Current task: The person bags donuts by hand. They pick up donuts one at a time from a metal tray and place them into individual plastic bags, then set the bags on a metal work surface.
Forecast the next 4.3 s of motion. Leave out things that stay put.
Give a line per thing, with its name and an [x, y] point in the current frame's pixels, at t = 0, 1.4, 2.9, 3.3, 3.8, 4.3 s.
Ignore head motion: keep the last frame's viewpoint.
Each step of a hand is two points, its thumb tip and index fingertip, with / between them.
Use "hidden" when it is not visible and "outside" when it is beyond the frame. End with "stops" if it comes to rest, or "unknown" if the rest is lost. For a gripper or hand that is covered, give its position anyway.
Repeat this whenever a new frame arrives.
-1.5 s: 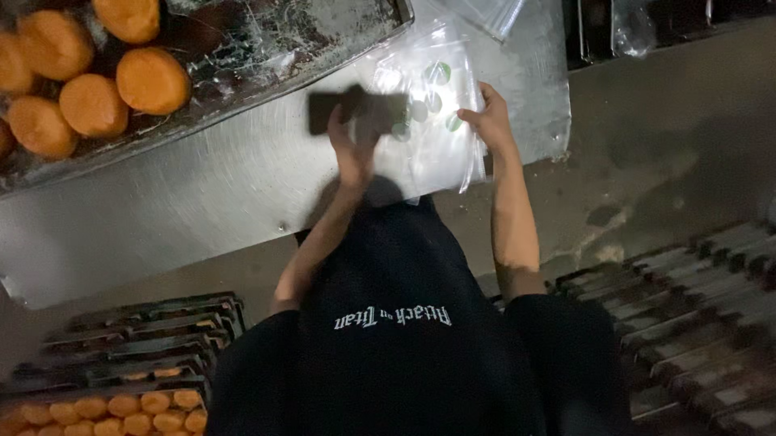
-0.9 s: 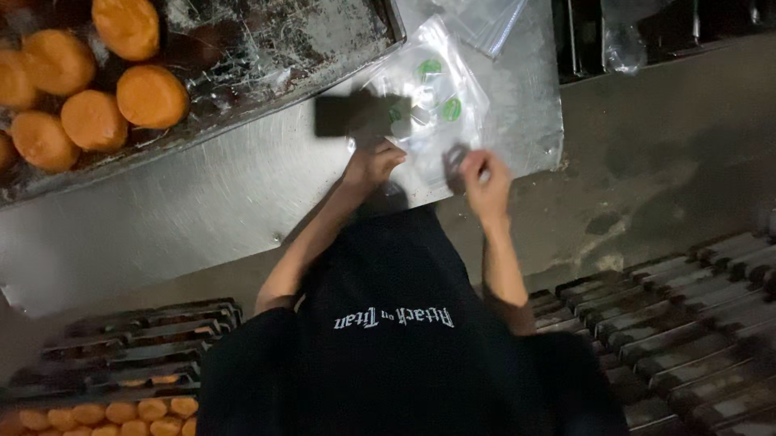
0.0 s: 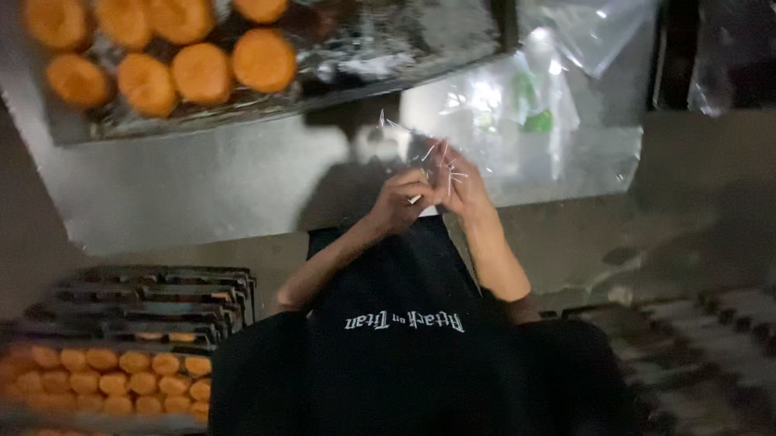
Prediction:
clear bag with green label: [412, 151] [338, 132] hidden hidden hidden hidden
clear bag with green label: hidden hidden [488, 142] [422, 177] [373, 153] [390, 175]
golden round donut: [263, 61] [336, 136] hidden hidden hidden hidden
left hand: [435, 199]/[433, 199] [385, 181]/[389, 178] [499, 155]/[498, 144] [402, 158]/[402, 162] [371, 191]/[374, 172] [391, 192]/[388, 191]
right hand: [426, 155]/[415, 148] [370, 166]/[397, 134] [514, 178]/[517, 166] [456, 184]/[471, 136] [404, 156]/[419, 135] [395, 198]/[403, 197]

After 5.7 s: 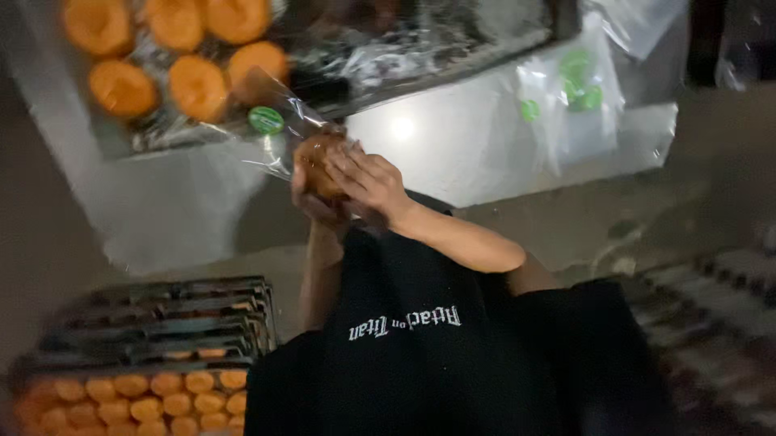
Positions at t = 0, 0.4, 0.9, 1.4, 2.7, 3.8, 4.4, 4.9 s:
clear bag with green label: [289, 136] [443, 119] hidden hidden hidden hidden hidden hidden
clear bag with green label: hidden hidden [526, 141] [521, 136] [439, 121] [275, 146] [415, 90] hidden
golden round donut: [323, 165] [438, 120] hidden hidden hidden hidden hidden hidden
golden round donut: [258, 73] [258, 73] [258, 73] [258, 73] [258, 73] [315, 163] [413, 94] hidden
left hand: [299, 173]/[312, 135] [468, 187]/[460, 178] [511, 159]/[510, 157] [512, 175]/[508, 166] [464, 196]/[457, 188] [301, 173]/[298, 136] [420, 132]/[414, 129] [471, 179]/[469, 164]
right hand: [334, 176]/[325, 158] [479, 117]/[479, 100] [515, 190]/[514, 181] [519, 181]/[519, 189] [484, 141]/[452, 131] [330, 150]/[349, 115] [417, 115]/[423, 83] [473, 180]/[471, 171]

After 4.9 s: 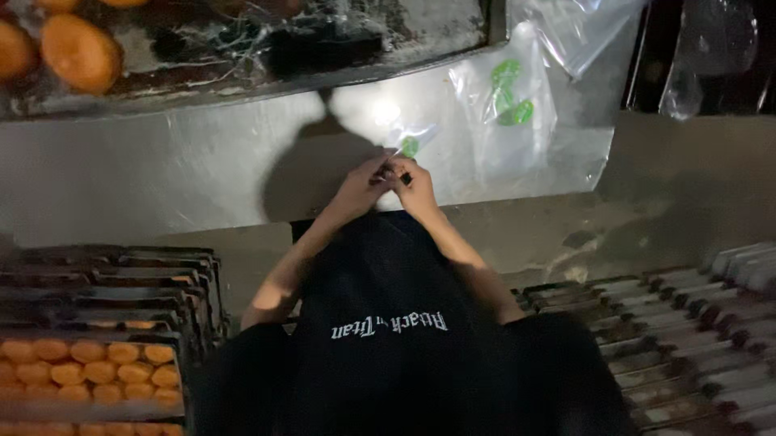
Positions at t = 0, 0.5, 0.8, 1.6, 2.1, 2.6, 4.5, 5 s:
clear bag with green label: [407, 151] [365, 163] [346, 174] [108, 183] [71, 157] [229, 114] hidden hidden
clear bag with green label: hidden hidden hidden hidden hidden hidden [27, 285] [39, 247]
golden round donut: hidden hidden hidden hidden [224, 63] [238, 114] hidden hidden
golden round donut: [10, 48] [10, 48] [10, 48] [10, 48] [10, 48] [10, 48] [50, 29] outside
golden round donut: outside outside outside outside hidden hidden outside [256, 23]
left hand: [385, 180]/[385, 164] [372, 166]/[366, 164] [354, 181]/[352, 179] [106, 184]/[96, 172] [64, 181]/[58, 147] [266, 155]/[287, 138] [33, 283]/[32, 271] [54, 248]/[52, 235]
right hand: [390, 181]/[390, 172] [369, 201]/[394, 174] [361, 183]/[361, 176] outside [229, 90]/[237, 50] [273, 169]/[292, 124] [8, 48]/outside outside

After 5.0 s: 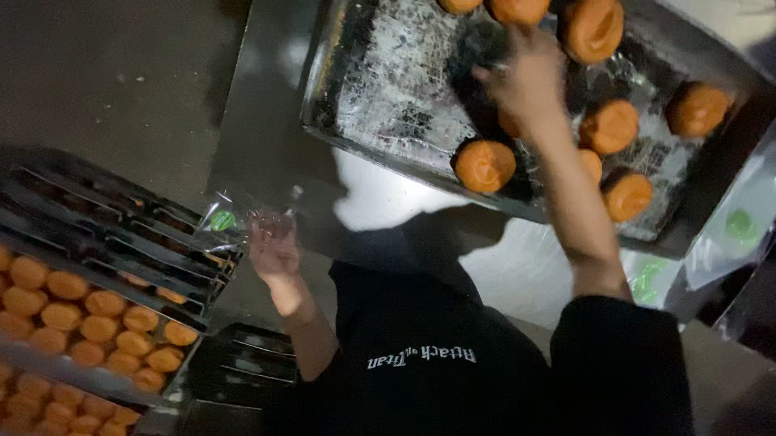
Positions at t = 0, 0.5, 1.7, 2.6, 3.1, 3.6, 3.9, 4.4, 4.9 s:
stack of clear plastic bags: [645, 285] [645, 285] [645, 285] [587, 295] [592, 275] stops
clear bag with green label: [245, 225] [248, 260] [706, 308] hidden hidden hidden hidden hidden hidden
clear bag with green label: hidden hidden hidden hidden [561, 287] [571, 295] [532, 255] [481, 239] [585, 255]
golden round donut: [514, 119] [546, 95] [546, 95] hidden hidden hidden hidden hidden hidden
golden round donut: [628, 196] [628, 196] [698, 307] hidden hidden hidden hidden hidden hidden
golden round donut: [610, 126] [610, 126] [610, 126] [610, 126] [610, 126] [610, 126] [610, 126] [595, 296] [695, 331]
golden round donut: [461, 4] [457, 21] hidden hidden hidden hidden hidden hidden hidden
golden round donut: [519, 8] [530, 29] hidden hidden hidden hidden hidden hidden hidden
left hand: [256, 231]/[261, 219] [249, 259]/[258, 236] [579, 301]/[568, 278] [569, 296]/[562, 275] [546, 298]/[549, 293] [579, 336]/[573, 330] [535, 280]/[532, 262] [490, 253]/[494, 230] [558, 307]/[554, 299]
right hand: [476, 75]/[502, 23] [462, 44]/[472, 1] [690, 310]/[732, 306] [585, 297]/[589, 270] [571, 334]/[573, 333] [579, 312]/[569, 299] [549, 278]/[539, 259] [525, 264]/[534, 248] [582, 296]/[611, 278]

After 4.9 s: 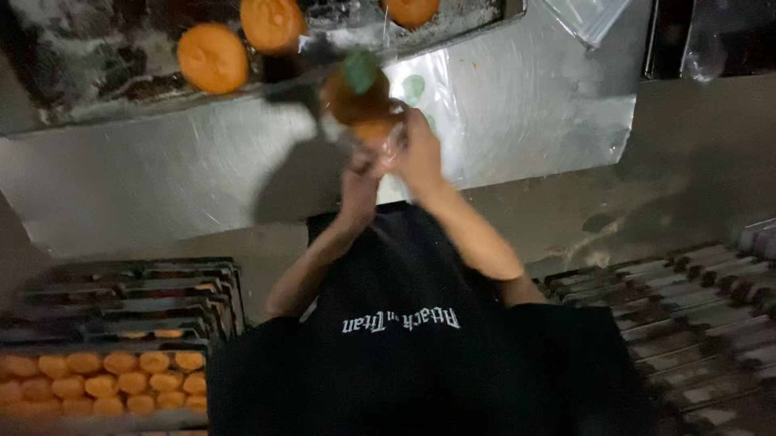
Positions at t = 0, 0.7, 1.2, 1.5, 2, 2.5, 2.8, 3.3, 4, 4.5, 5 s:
clear bag with green label: hidden [425, 153] [399, 74] [258, 116] [207, 110] [298, 65] [322, 79] [344, 98] hidden hidden hidden
clear bag with green label: hidden hidden hidden hidden hidden hidden hidden hidden hidden [426, 146] [252, 139]
golden round donut: [412, 8] [412, 8] [412, 8] [412, 8] [286, 109] [372, 146] [376, 146] [358, 144] hidden hidden hidden
left hand: [388, 170]/[388, 163] [444, 176]/[439, 169] [404, 162]/[400, 154] [261, 129]/[272, 118] [242, 140]/[228, 97] [333, 114]/[283, 67] [347, 126]/[304, 78] [360, 151]/[356, 93] [438, 159]/[434, 144] [430, 180]/[428, 178] [278, 157]/[265, 134]
right hand: [373, 143]/[390, 103] [440, 191]/[440, 185] [430, 100]/[399, 90] [335, 76]/[356, 34] [308, 156]/[292, 149] [364, 168]/[377, 151] [363, 167]/[379, 151] [359, 155]/[362, 150] [419, 115]/[429, 86] [435, 185]/[443, 186] [301, 141]/[285, 132]

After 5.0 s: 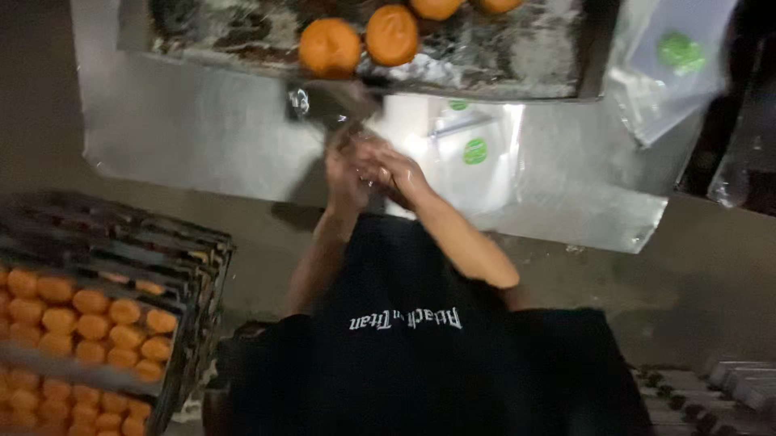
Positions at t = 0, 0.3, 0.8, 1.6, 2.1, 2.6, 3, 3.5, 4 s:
clear bag with green label: [339, 121] [241, 112] [325, 85] hidden hidden hidden hidden hidden hidden
clear bag with green label: hidden hidden hidden [466, 162] [467, 166] [316, 84] [179, 106] [343, 24] [415, 86]
golden round donut: [330, 48] [330, 48] [330, 48] [330, 48] [330, 48] [330, 48] [352, 38] [369, 99] [452, 126]
golden round donut: [392, 35] [384, 19] [341, 104] hidden hidden hidden hidden hidden hidden
left hand: [359, 144]/[352, 121] [238, 123]/[236, 104] [321, 119]/[341, 87] [466, 164]/[466, 165] [452, 194]/[450, 193] [311, 117]/[314, 96] [164, 114]/[174, 96] [345, 96]/[351, 72] [442, 133]/[423, 87]
right hand: [381, 137]/[366, 125] [363, 49]/[388, 0] [332, 146]/[348, 112] [461, 200]/[463, 184] [461, 194]/[467, 202] [373, 112]/[354, 106] [338, 52]/[364, 33] [365, 90]/[419, 47] [455, 138]/[507, 112]

